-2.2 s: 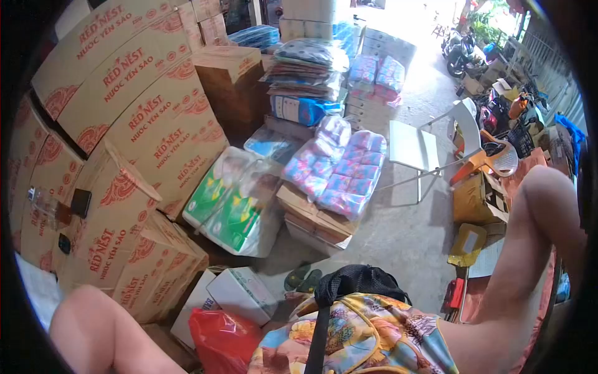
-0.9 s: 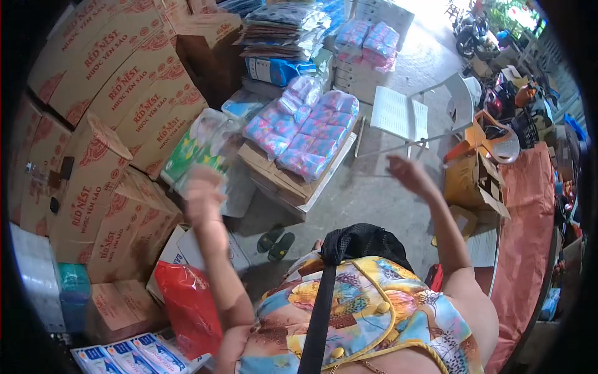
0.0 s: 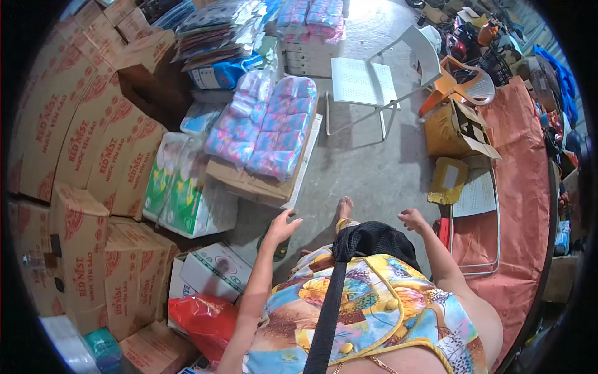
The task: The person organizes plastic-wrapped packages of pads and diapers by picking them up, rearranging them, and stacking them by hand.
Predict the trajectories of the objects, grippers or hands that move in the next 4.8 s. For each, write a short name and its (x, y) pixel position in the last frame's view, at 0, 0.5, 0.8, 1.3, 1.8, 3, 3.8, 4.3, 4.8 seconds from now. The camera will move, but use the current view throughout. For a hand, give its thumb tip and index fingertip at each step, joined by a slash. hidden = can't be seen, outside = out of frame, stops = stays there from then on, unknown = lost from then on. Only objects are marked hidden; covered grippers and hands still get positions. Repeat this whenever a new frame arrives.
full pink and blue pad bundle: (284, 127) (284, 126) (281, 130) (281, 138) (283, 134) (309, 87) (290, 88) (288, 78) (296, 50)
left hand: (300, 221)/(291, 210) (280, 161)/(262, 163) (274, 164)/(264, 174) (263, 164)/(261, 178) (266, 157)/(265, 171) (303, 80)/(294, 83) (280, 80)/(271, 82) (278, 64)/(271, 66) (288, 38)/(282, 47)
right hand: (399, 216)/(402, 215) (419, 144)/(421, 146) (383, 98)/(385, 98) (324, 86)/(324, 83) (298, 86)/(301, 87) (353, 55)/(340, 50) (334, 53)/(324, 49) (329, 44)/(322, 40) (312, 11)/(313, 15)

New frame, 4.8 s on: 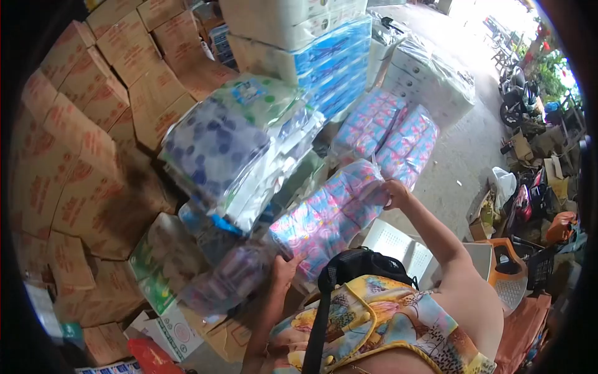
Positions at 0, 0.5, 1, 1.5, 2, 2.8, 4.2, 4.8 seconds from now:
full pink and blue pad bundle: (329, 217) (378, 121) (365, 123) stops
partly filled pink and blue pad bag: (227, 279) (227, 279) (227, 279) (226, 281) (224, 291) (230, 312) (355, 200) (364, 106)
left hand: (302, 253)/(292, 253) (357, 154)/(352, 154) (308, 246)/(304, 242) (242, 321)/(245, 320) (242, 323)/(251, 319) (213, 339)/(217, 323) (254, 304)/(236, 279) (289, 221)/(273, 205)
right hand: (378, 189)/(378, 187) (418, 90)/(421, 87) (324, 207)/(324, 206) (253, 261)/(249, 239) (255, 280)/(258, 275) (228, 312)/(234, 304) (367, 205)/(356, 191) (375, 103)/(388, 103)

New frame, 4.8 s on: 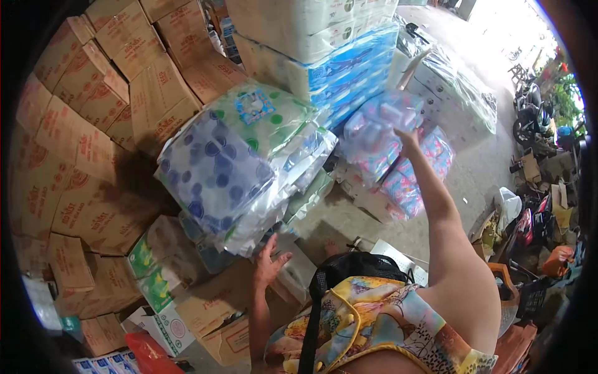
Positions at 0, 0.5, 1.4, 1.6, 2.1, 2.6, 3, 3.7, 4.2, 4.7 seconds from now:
navy dotted flat packages: (215, 173) (215, 173) (215, 173) (215, 173) (215, 173) (215, 173) (212, 175) (209, 190) (199, 207) (186, 313)
left hand: (290, 256)/(274, 235) (303, 237)/(285, 219) (276, 260)/(258, 252) (272, 260)/(256, 252) (257, 262)/(255, 263) (196, 251)/(203, 247) (194, 215)/(196, 210) (207, 226)/(206, 226) (208, 247)/(213, 240) (206, 340)/(203, 327)
right hand: (394, 127)/(407, 126) (364, 136)/(375, 118) (363, 124)/(373, 106) (332, 119)/(332, 103) (269, 153)/(261, 141) (249, 152)/(249, 136) (236, 154)/(241, 149) (235, 171)/(234, 167) (226, 177)/(215, 170) (182, 256)/(191, 249)

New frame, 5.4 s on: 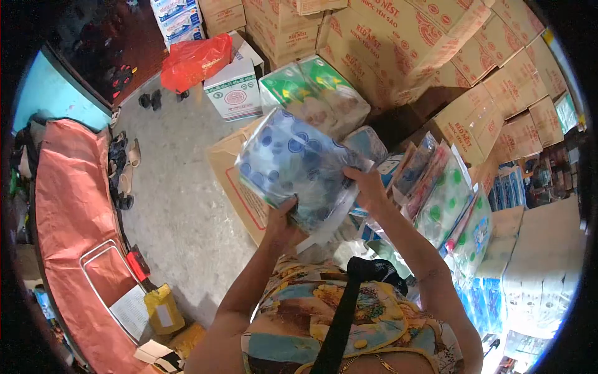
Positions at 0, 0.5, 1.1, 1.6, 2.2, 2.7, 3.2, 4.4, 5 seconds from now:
navy dotted flat packages: (299, 170) (284, 159) (281, 186) (263, 148) (255, 150) stops
green dotted flat packages with blue label: (475, 236) (475, 236) (475, 236) (475, 236) (475, 236) (470, 231) (471, 231) (476, 220) (388, 149)
left hand: (291, 197)/(295, 189) (220, 180)/(243, 163) (237, 201)/(236, 196) (234, 186)/(230, 186) (267, 189)/(264, 190) (409, 203)/(408, 198) (469, 235)/(464, 234) (462, 233)/(459, 214) (348, 218)/(341, 196)
right hand: (346, 167)/(347, 159) (342, 155)/(341, 138) (316, 165)/(320, 152) (290, 111)/(297, 94) (341, 164)/(340, 153) (489, 231)/(494, 227) (478, 245)/(485, 245) (499, 246)/(497, 235) (439, 166)/(437, 163)

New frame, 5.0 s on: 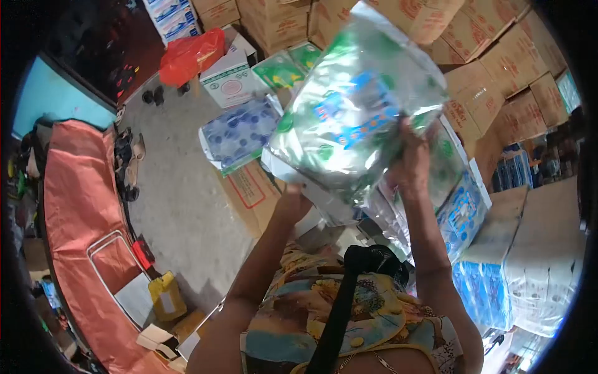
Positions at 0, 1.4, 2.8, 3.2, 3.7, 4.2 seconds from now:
green dotted flat packages with blue label: (355, 114) (275, 182) stops
bright blue dotted flat packages: (464, 210) (464, 210) (475, 226) (494, 226) (472, 223) (461, 236)
left hand: (318, 186)/(310, 165) (255, 195)/(230, 191) (352, 196)/(345, 181) (394, 228)/(395, 221) (426, 248)/(424, 227) (411, 255)/(420, 249)
right hand: (406, 124)/(403, 120) (327, 205)/(328, 196) (438, 253)/(448, 236) (465, 249)/(475, 237) (443, 227)/(454, 211) (483, 232)/(491, 219)

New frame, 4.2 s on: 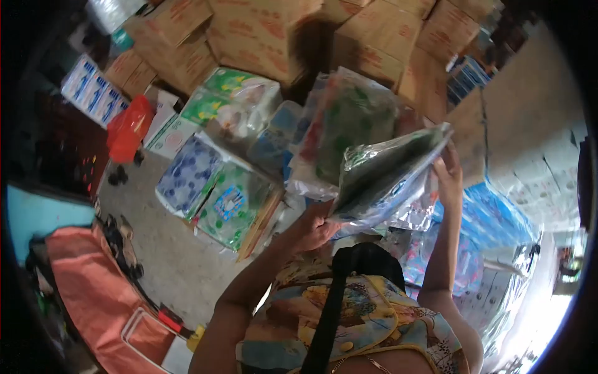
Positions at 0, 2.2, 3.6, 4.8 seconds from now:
bright blue dotted flat packages: (391, 178) (184, 175) stops
green dotted flat packages without label: (355, 122) (355, 122) (353, 145) (257, 152)
left hand: (343, 224)/(351, 212) (170, 206)/(160, 209) (339, 190)/(334, 187) (244, 220)/(243, 211)
right hand: (437, 158)/(442, 139) (211, 164)/(212, 156) (362, 87)/(369, 85) (299, 89)/(305, 89)

